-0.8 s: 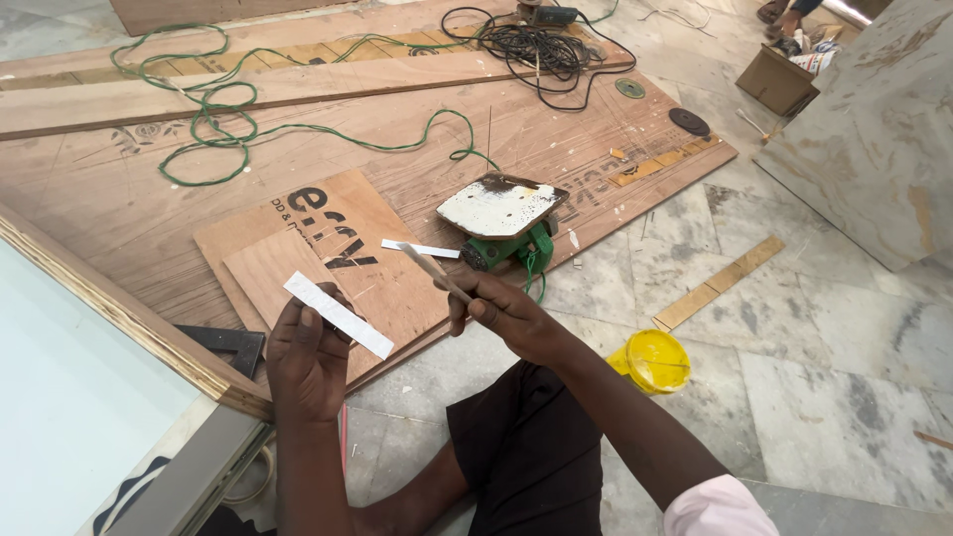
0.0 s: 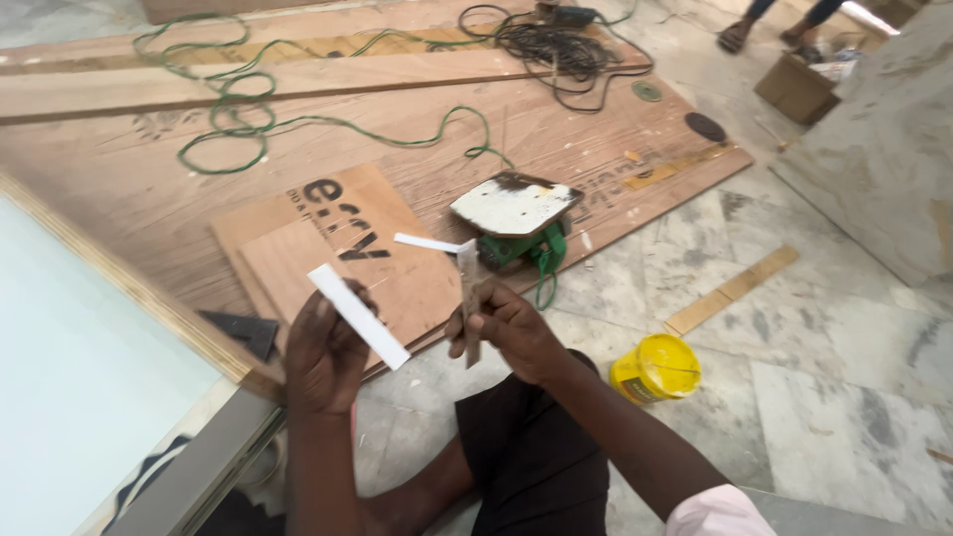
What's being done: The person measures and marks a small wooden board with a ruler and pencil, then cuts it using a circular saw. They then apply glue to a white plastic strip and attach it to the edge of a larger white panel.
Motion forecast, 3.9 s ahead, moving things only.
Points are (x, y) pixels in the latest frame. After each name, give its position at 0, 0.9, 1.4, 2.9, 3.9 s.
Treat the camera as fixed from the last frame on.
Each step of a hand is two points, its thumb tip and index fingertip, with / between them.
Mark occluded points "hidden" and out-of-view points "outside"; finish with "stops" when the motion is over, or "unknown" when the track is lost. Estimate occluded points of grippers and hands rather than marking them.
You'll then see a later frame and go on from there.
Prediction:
wide white plastic strip: (357, 316) (387, 311) (385, 302) (405, 328) (401, 327)
flat glue spreader strip: (471, 302) (421, 308) (446, 330) (414, 226) (435, 288)
left hand: (322, 305)/(350, 286) (344, 301)/(373, 276) (348, 294)/(372, 270) (373, 309)/(413, 290) (377, 314)/(404, 292)
right hand: (481, 312)/(475, 306) (439, 318)/(422, 303) (455, 334)/(436, 317) (438, 241)/(416, 220) (455, 288)/(441, 277)

